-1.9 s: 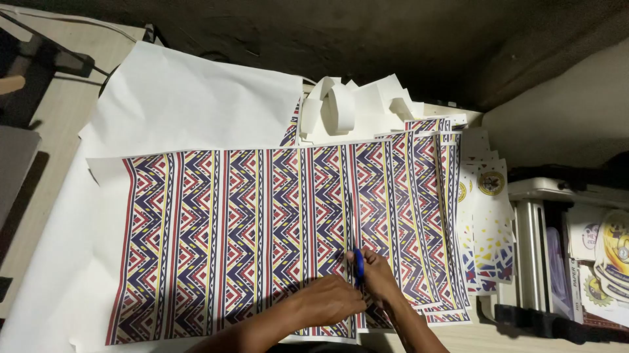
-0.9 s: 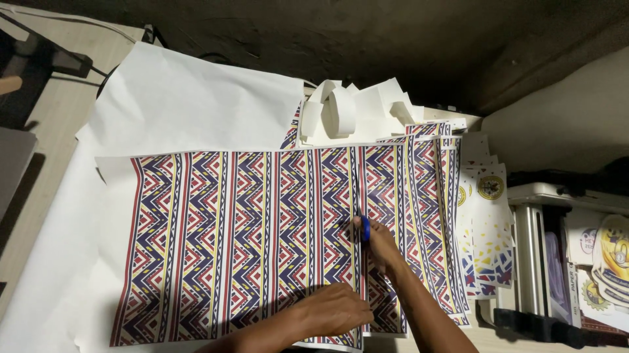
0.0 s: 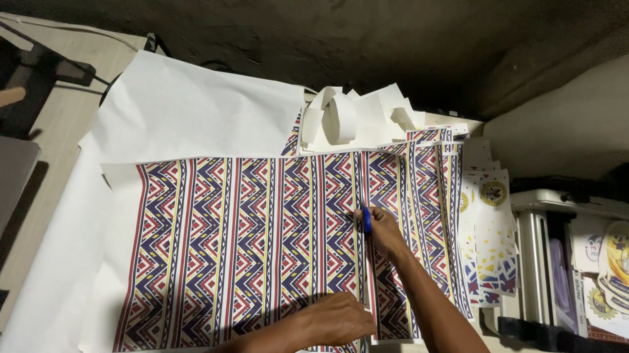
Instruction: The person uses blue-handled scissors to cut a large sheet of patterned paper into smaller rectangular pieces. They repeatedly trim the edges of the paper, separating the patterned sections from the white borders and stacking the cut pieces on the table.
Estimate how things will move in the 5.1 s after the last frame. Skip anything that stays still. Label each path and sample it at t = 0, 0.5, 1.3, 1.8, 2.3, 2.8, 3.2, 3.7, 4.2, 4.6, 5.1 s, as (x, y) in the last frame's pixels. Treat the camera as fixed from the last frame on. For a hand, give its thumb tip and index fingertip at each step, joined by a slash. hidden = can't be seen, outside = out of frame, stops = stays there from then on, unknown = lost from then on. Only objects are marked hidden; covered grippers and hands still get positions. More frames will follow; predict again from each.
blue-handled scissors: (365, 211) (363, 210) (365, 205) (374, 243) (379, 334) outside outside outside outside outside (343, 350)
large zigzag-patterned paper sheet: (239, 252) (241, 248) (241, 238) (249, 246) (237, 244) (236, 248) (232, 249) (232, 252) stops
left hand: (367, 329)/(364, 333) (354, 192)/(353, 175) (346, 150)/(345, 155) (316, 234)/(314, 225) (312, 342)/(317, 321) (317, 339)/(323, 334) (314, 337)/(325, 331) (315, 342)/(323, 332) (318, 345)/(322, 338) (317, 348)/(323, 338) (320, 352)/(323, 342)
right hand: (357, 210)/(356, 217) (355, 210)/(356, 217) (354, 207)/(357, 211) (368, 253)/(371, 250) (375, 343)/(374, 344) outside outside outside outside outside (331, 351)/outside

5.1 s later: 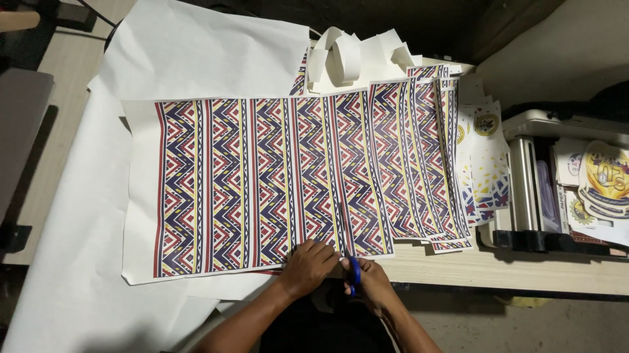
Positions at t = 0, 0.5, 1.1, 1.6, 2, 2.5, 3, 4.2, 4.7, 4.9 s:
blue-handled scissors: (353, 262) (352, 246) (349, 226) (347, 213) (348, 209) (346, 196) (342, 183) (345, 196) (344, 190) (344, 181)
left hand: (334, 262)/(336, 254) (333, 262)/(334, 256) (333, 261)/(336, 256) (335, 264)/(337, 259) (337, 266)/(338, 260) (337, 267)/(338, 260) (341, 271)/(340, 263) (327, 100)/(322, 104) stops
right hand: (343, 262)/(346, 272) (342, 242)/(343, 253) (341, 225)/(341, 238) (339, 214)/(340, 224) (340, 209)/(338, 215) (338, 196)/(339, 206) (336, 183)/(336, 191) (335, 195)/(340, 202) (334, 190)/(336, 196) (335, 181)/(337, 187)

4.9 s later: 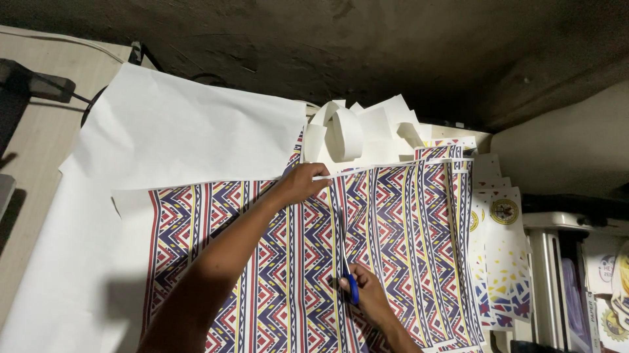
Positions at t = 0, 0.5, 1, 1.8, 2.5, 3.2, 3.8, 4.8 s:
blue-handled scissors: (350, 277) (350, 269) (350, 260) (349, 250) (345, 240) (428, 168) outside outside
large zigzag-patterned paper sheet: (242, 273) (241, 269) (243, 269) (243, 266) (242, 266) (282, 234) (280, 230) (278, 229)
left hand: (331, 182)/(324, 184) (331, 180)/(324, 183) (332, 180)/(325, 181) (333, 181)/(325, 183) (331, 178)/(324, 177) (327, 326)/(327, 320) (320, 322)/(325, 314) (335, 302)/(336, 298)
right hand: (339, 279)/(341, 281) (339, 271)/(339, 273) (338, 261)/(342, 263) (336, 252)/(341, 253) (329, 247)/(340, 243) (412, 182)/(416, 185) outside outside

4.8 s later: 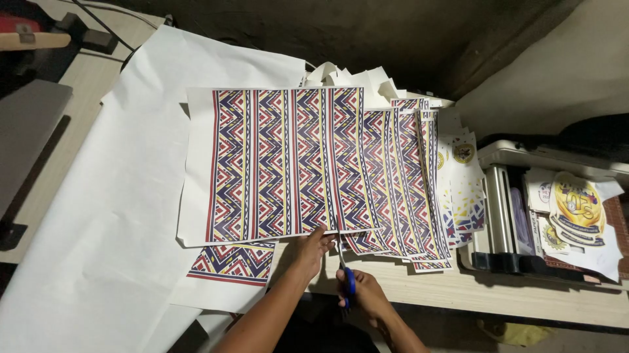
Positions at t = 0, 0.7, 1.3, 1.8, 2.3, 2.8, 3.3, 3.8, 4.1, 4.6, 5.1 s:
blue-handled scissors: (346, 270) (346, 260) (343, 259) (342, 247) (343, 230) (341, 217) (340, 204) (337, 193) (335, 195) (334, 199) (337, 214)
large zigzag-patterned paper sheet: (278, 165) (272, 167) (272, 173) (271, 177) (268, 178) (266, 181) (263, 183) (261, 188) (261, 191) (266, 184) (266, 180)
left hand: (324, 227)/(325, 227) (324, 231)/(325, 235) (324, 240)/(323, 244) (323, 244)/(323, 247) (327, 245)/(326, 247) (325, 249)/(325, 254) (325, 254)/(324, 257) (323, 257)/(321, 259) (324, 265)/(325, 269) (321, 157)/(319, 147) (327, 115)/(320, 117)
right hand: (337, 272)/(341, 283) (339, 258)/(343, 272) (334, 260)/(338, 272) (334, 246)/(336, 255) (335, 226)/(331, 237) (333, 215)/(332, 227) (331, 202)/(329, 215) (330, 194)/(327, 205) (327, 196)/(326, 204) (328, 202)/(328, 205) (328, 216)/(333, 216)

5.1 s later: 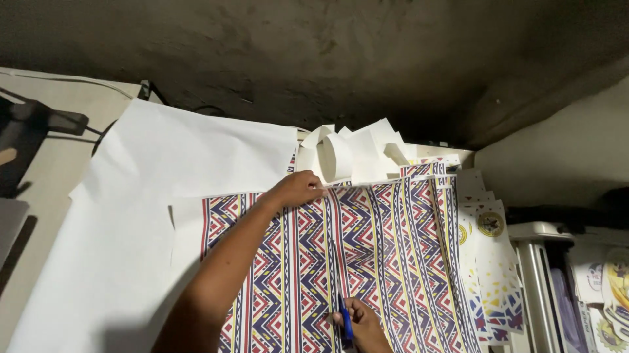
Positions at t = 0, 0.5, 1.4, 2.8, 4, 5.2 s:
blue-handled scissors: (344, 309) (343, 296) (341, 281) (346, 263) (361, 216) outside
large zigzag-patterned paper sheet: (258, 282) (254, 281) (252, 279) (260, 273) (273, 269) (273, 268)
left hand: (325, 194)/(317, 192) (323, 192)/(318, 196) (323, 194)/(315, 200) (320, 199)/(309, 208) (316, 327)/(320, 331) (322, 347)/(325, 343)
right hand: (334, 313)/(340, 310) (330, 294)/(335, 296) (330, 282)/(337, 284) (334, 264)/(338, 264) (354, 231)/(358, 229) outside

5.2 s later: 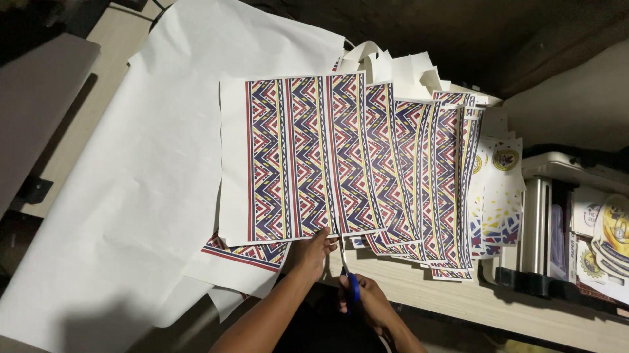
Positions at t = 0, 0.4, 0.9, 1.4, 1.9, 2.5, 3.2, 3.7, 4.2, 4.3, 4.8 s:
blue-handled scissors: (350, 276) (348, 278) (346, 264) (346, 263) (343, 252) (340, 239) (339, 214) (342, 201) (339, 194) (341, 184) (337, 192)
large zigzag-patterned paper sheet: (296, 159) (297, 159) (291, 168) (293, 175) (289, 176) (284, 180) (280, 184) (283, 189) (281, 192) (282, 194) (282, 198)
left hand: (328, 229)/(329, 230) (323, 227)/(323, 230) (324, 238)/(324, 243) (325, 243)/(324, 251) (323, 246)/(324, 251) (323, 252)/(323, 254) (325, 259)/(322, 261) (325, 265)/(323, 270) (323, 269)/(322, 272) (324, 271)/(323, 271) (325, 270)/(327, 264)
right hand: (343, 277)/(344, 287) (340, 281)/(341, 289) (339, 264)/(341, 277) (337, 262)/(339, 272) (334, 253)/(333, 260) (333, 239)/(331, 243) (330, 214)/(329, 223) (332, 198)/(329, 209) (331, 193)/(330, 204) (331, 183)/(329, 195) (330, 194)/(329, 198)

